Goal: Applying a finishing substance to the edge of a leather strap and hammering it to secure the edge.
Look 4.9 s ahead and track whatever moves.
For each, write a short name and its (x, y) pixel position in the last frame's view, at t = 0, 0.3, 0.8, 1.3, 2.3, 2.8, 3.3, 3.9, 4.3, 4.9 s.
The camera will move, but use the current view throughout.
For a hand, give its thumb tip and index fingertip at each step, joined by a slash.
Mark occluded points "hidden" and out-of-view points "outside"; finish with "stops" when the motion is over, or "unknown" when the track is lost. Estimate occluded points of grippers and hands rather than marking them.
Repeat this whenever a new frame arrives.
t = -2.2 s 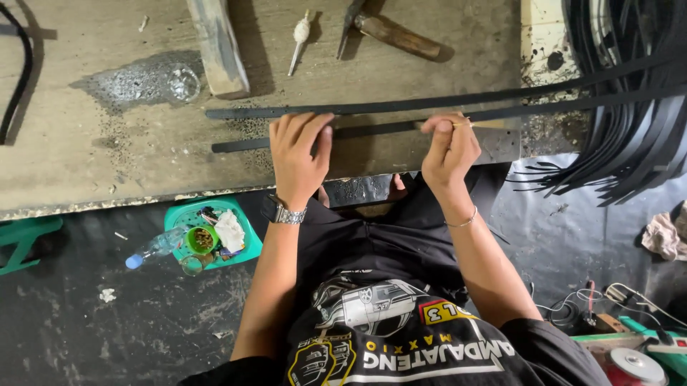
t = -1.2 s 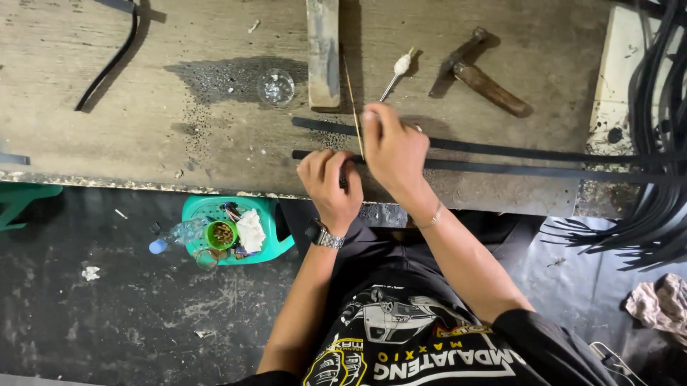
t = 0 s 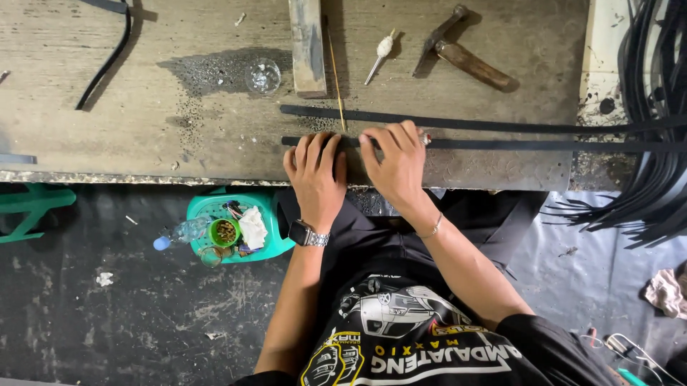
black leather strap: (445, 144) (452, 147) (477, 123) (488, 85) (429, 85) (428, 92) (426, 95) (427, 97) (427, 93) (430, 98)
metal punch with white wrapped grip: (383, 49) (383, 49) (383, 49) (383, 49) (383, 49) (383, 49) (393, 61) (411, 65) (409, 105) (394, 131)
left hand: (341, 149)/(339, 138) (349, 152)/(346, 146) (380, 166)/(374, 163) (432, 159)/(431, 153) (422, 146)/(426, 131) (397, 105)/(395, 94) (371, 75)/(376, 61) (409, 69)/(399, 62) (413, 102)/(415, 92) (401, 134)/(404, 122)
right hand: (364, 136)/(365, 136) (397, 173)/(396, 170) (432, 161)/(414, 146) (473, 113)/(481, 98) (446, 106)/(434, 106) (422, 153)/(425, 124) (412, 173)/(421, 124) (408, 184)/(422, 124) (407, 175)/(420, 117) (408, 186)/(422, 127)

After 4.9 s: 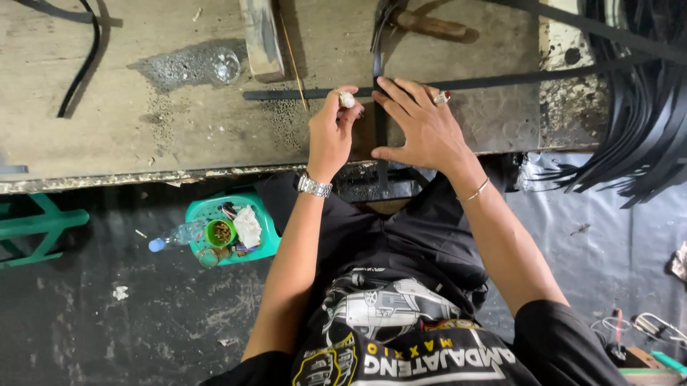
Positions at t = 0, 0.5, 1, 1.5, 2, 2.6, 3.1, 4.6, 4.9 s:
metal punch with white wrapped grip: (347, 101) (344, 100) (348, 99) (348, 98) (351, 92) (355, 86) (354, 84) (367, 89) (368, 90)
left hand: (356, 104)/(356, 91) (356, 105)/(348, 86) (357, 103)/(352, 88) (359, 104)/(354, 88) (357, 99)/(357, 82) (357, 91)/(362, 84) (358, 90)/(361, 83) (368, 96)/(374, 89) (368, 97)/(373, 89)

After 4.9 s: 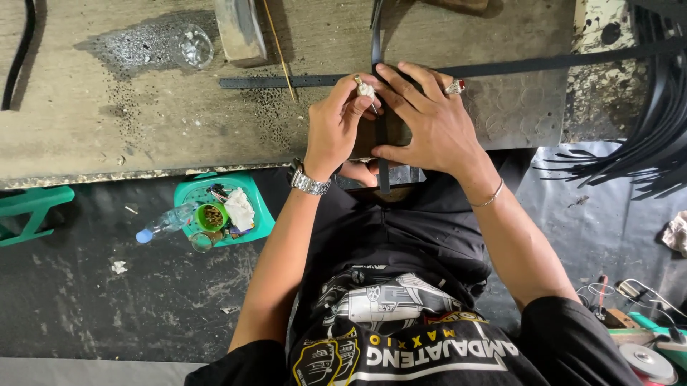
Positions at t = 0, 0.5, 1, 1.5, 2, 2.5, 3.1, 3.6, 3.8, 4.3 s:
metal punch with white wrapped grip: (367, 92) (366, 94) (337, 80) (360, 91) (366, 93) (367, 94) (378, 106) stops
wooden-handled hammer: (456, 3) (456, 3) (456, 3) (456, 3) (456, 3) (456, 3) (456, 3) (456, 3) outside (432, 8)
left hand: (367, 96)/(373, 83) (366, 98)/(374, 87) (338, 83)/(345, 71) (360, 96)/(366, 81) (366, 96)/(373, 83) (367, 98)/(372, 83) (377, 109)/(385, 97) stops
right hand: (373, 149)/(375, 83) (373, 150)/(375, 80) (370, 150)/(376, 84) (373, 150)/(378, 88) (372, 149)/(377, 84) (371, 149)/(377, 84) (380, 149)/(375, 84) (439, 6)/outside outside outside

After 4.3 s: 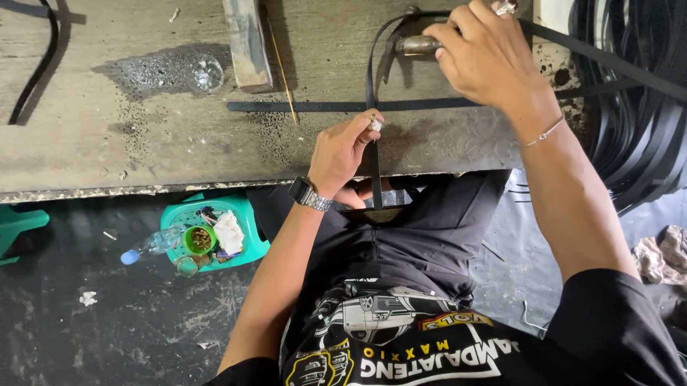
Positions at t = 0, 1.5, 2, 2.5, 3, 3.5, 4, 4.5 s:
metal punch with white wrapped grip: (375, 125) (380, 134) (377, 132) (348, 105) (355, 111) (360, 110) (361, 110) (370, 118)
wooden-handled hammer: (421, 45) (421, 127) (430, 60) (442, 62) stops
left hand: (368, 128)/(379, 119) (382, 136)/(381, 133) (372, 133)/(383, 126) (349, 110)/(354, 99) (356, 114)/(360, 106) (360, 113)/(363, 102) (360, 112)/(364, 102) (368, 120)/(375, 109)
right hand: (444, 44)/(433, 30) (430, 165)/(443, 147) (439, 84)/(440, 62) (367, 161)/(374, 130) (372, 155)/(375, 113) stops

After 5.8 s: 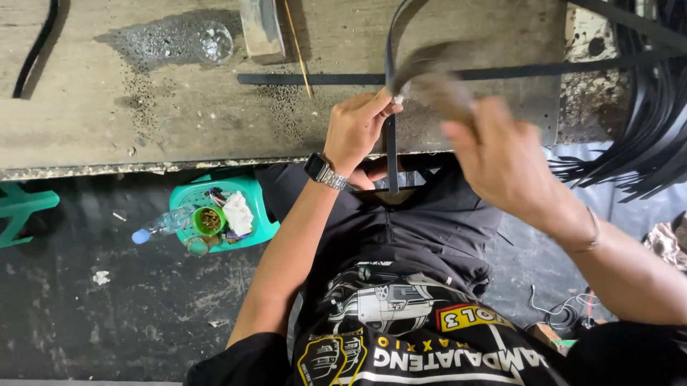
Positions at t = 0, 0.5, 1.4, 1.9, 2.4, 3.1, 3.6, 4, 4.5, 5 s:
metal punch with white wrapped grip: (397, 100) (396, 96) (376, 82) (380, 85) (378, 83) (380, 85) (391, 94) stops
wooden-handled hammer: (445, 94) (468, 26) (476, 28) (476, 28) (476, 28) (476, 28) (467, 27) (466, 69) (448, 95) (486, 29)
left hand: (397, 102)/(403, 83) (395, 98)/(403, 86) (377, 85)/(381, 76) (377, 90)/(384, 70) (373, 85)/(380, 79) (376, 90)/(381, 68) (388, 101)/(397, 84) (397, 106)/(400, 86) (393, 106)/(395, 88) (390, 102)/(399, 87)
right hand: (466, 127)/(483, 122) (472, 48)/(489, 25) (383, 133)/(392, 88) (385, 135)/(394, 89) (385, 134)/(392, 87) (385, 135)/(393, 87) (466, 48)/(487, 25) (454, 101)/(466, 86) (449, 124)/(465, 109) (427, 76)/(426, 52)

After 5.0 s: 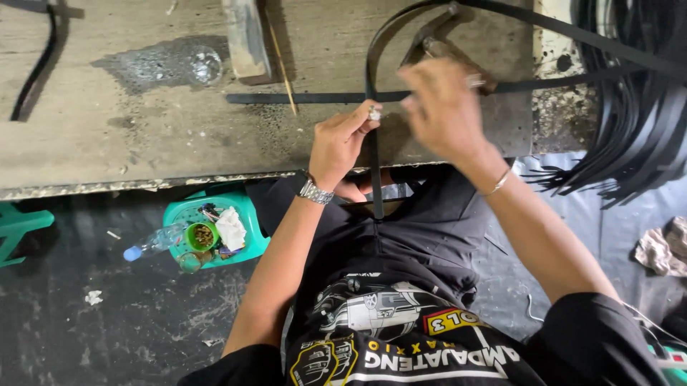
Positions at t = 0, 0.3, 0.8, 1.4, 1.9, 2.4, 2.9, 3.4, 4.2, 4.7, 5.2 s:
metal punch with white wrapped grip: (374, 114) (332, 87) (350, 100) (358, 101) (360, 101) (360, 102) (374, 111) (377, 115) (377, 114) (327, 88) (358, 104)
wooden-handled hammer: (442, 51) (442, 51) (442, 51) (442, 51) (442, 51) (442, 51) (442, 51) (429, 104) (441, 55) (450, 60) (450, 60)
left hand: (372, 119)/(379, 104) (330, 90)/(339, 78) (351, 103)/(355, 96) (356, 106)/(360, 92) (355, 105)/(363, 94) (356, 108)/(359, 88) (367, 115)/(378, 99) (371, 118)/(377, 99) (370, 117)/(382, 102) (326, 91)/(335, 80) (353, 106)/(360, 96)
right hand: (404, 94)/(402, 72) (371, 135)/(370, 97) (370, 150)/(371, 112) (371, 147)/(371, 108) (372, 147)/(372, 109) (372, 147)/(373, 109) (436, 71)/(463, 40) (428, 131)/(443, 125) (445, 74)/(454, 48) (365, 136)/(367, 95) (369, 150)/(370, 108)

